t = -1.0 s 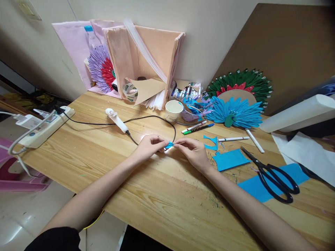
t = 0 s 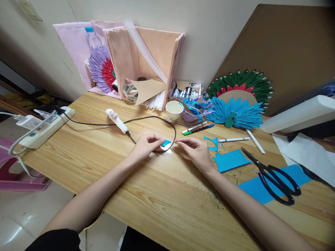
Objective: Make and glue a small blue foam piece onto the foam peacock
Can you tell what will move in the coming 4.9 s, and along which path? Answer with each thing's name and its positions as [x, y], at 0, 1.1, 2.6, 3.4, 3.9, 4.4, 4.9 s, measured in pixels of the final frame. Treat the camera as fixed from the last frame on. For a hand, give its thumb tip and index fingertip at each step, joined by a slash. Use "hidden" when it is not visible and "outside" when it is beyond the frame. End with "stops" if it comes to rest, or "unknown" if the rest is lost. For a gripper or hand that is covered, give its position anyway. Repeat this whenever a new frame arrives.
small blue foam piece: [165, 143] [168, 146] [164, 144] [164, 145] [164, 152] [164, 153] [166, 149]
left hand: [167, 141]/[166, 143] [170, 144]/[169, 147] [170, 147]/[169, 142] [172, 149]/[172, 146] [171, 147]/[170, 151] stops
right hand: [179, 143]/[177, 142] [174, 147]/[172, 145] [174, 150]/[172, 144] [174, 149]/[173, 148] [175, 152]/[172, 151] stops

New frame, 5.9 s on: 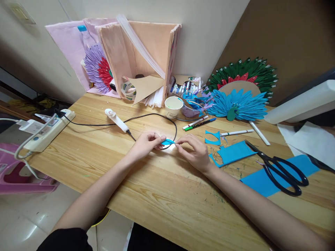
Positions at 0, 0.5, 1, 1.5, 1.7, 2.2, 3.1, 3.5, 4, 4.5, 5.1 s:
small blue foam piece: [167, 142] [171, 140] [170, 140] [170, 135] [169, 140] stops
left hand: [168, 137]/[163, 144] [167, 142]/[168, 139] [166, 140]/[167, 139] [163, 137]/[164, 132] [166, 139]/[167, 139] [165, 137]/[162, 142] [164, 136]/[162, 141] [162, 137]/[163, 133] [164, 142]/[167, 138] [164, 142]/[167, 141] [161, 142]/[165, 141]
right hand: [178, 146]/[177, 146] [179, 144]/[178, 144] [179, 143]/[178, 143] [179, 138]/[178, 139] [175, 143]/[174, 147] [176, 144]/[173, 146] [175, 144]/[175, 145] [176, 144]/[175, 146] [178, 144]/[176, 145] stops

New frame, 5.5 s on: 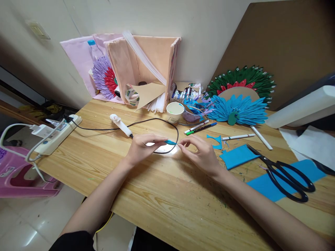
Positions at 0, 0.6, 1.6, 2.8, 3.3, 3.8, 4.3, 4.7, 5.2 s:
small blue foam piece: [171, 143] [171, 143] [110, 147] [101, 150] [101, 149] [93, 148] [111, 149] [189, 148] [271, 139]
white hot glue gun: [120, 125] [120, 125] [116, 129] [122, 148] [124, 146] [123, 129] [121, 123] stops
left hand: [163, 145]/[168, 140] [165, 142]/[167, 132] [104, 151]/[106, 147] [98, 152]/[100, 149] [98, 152]/[100, 149] [92, 155]/[90, 149] [102, 151]/[107, 149] [185, 144]/[188, 139] [258, 137]/[275, 136]
right hand: [182, 145]/[180, 147] [181, 145]/[180, 147] [122, 136]/[126, 130] [128, 155]/[131, 158] [128, 153]/[135, 157] [123, 137]/[125, 140] [134, 129]/[134, 127] [193, 142]/[192, 136] [275, 141]/[279, 136]

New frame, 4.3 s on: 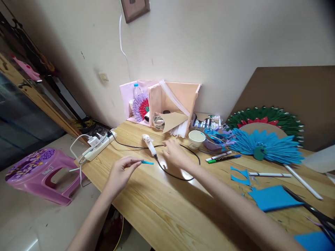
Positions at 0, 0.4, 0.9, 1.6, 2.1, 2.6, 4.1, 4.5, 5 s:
small blue foam piece: [147, 162] [216, 173] [301, 177] outside outside outside [240, 182] [240, 184] [243, 187]
blue foam peacock: [263, 144] [263, 144] [263, 144] [255, 141] [263, 157] hidden [260, 237] [260, 237] [263, 242]
left hand: [141, 162]/[143, 162] [212, 168]/[214, 164] [288, 174]/[307, 176] [268, 125]/[260, 121] [278, 131]/[269, 129] unknown
right hand: [163, 149]/[162, 147] [220, 168]/[218, 162] [309, 181]/[312, 177] outside outside outside [243, 180]/[238, 174] [243, 182]/[239, 177] [247, 185]/[243, 180]

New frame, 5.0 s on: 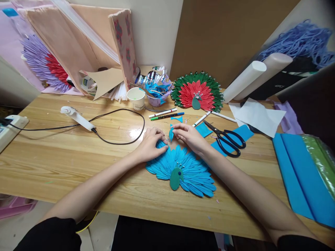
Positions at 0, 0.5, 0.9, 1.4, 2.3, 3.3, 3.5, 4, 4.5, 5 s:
small blue foam piece: [171, 134] [172, 134] [207, 127] [209, 140] [201, 146] [197, 150] [197, 151] [197, 151] stops
blue foam peacock: [179, 168] [179, 168] [178, 158] [182, 151] [178, 155] [177, 156] stops
left hand: [167, 147]/[167, 144] [168, 146]/[168, 145] [166, 141]/[166, 141] [186, 139]/[186, 138] [193, 145]/[196, 144] [195, 147]/[195, 145] [194, 150]/[194, 147] stops
right hand: [173, 132]/[172, 128] [173, 131]/[172, 128] [209, 124]/[206, 121] [215, 139]/[212, 135] [204, 145]/[201, 143] [201, 149]/[199, 148] [201, 149]/[198, 147] [200, 150]/[197, 148] [200, 150]/[197, 148] [201, 154]/[198, 153]

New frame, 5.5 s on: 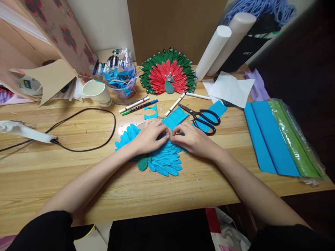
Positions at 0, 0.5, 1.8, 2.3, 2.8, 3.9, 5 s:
left hand: [169, 137]/[168, 137] [169, 135]/[168, 135] [168, 134]/[168, 135] [168, 140]/[168, 138] [169, 140]/[169, 139] [168, 138]/[170, 137] [133, 141]/[133, 139]
right hand: [175, 141]/[170, 142] [174, 142]/[169, 144] [170, 141]/[170, 141] [172, 141]/[171, 141] [172, 141]/[171, 141] [178, 138]/[176, 139] [181, 133]/[176, 135]

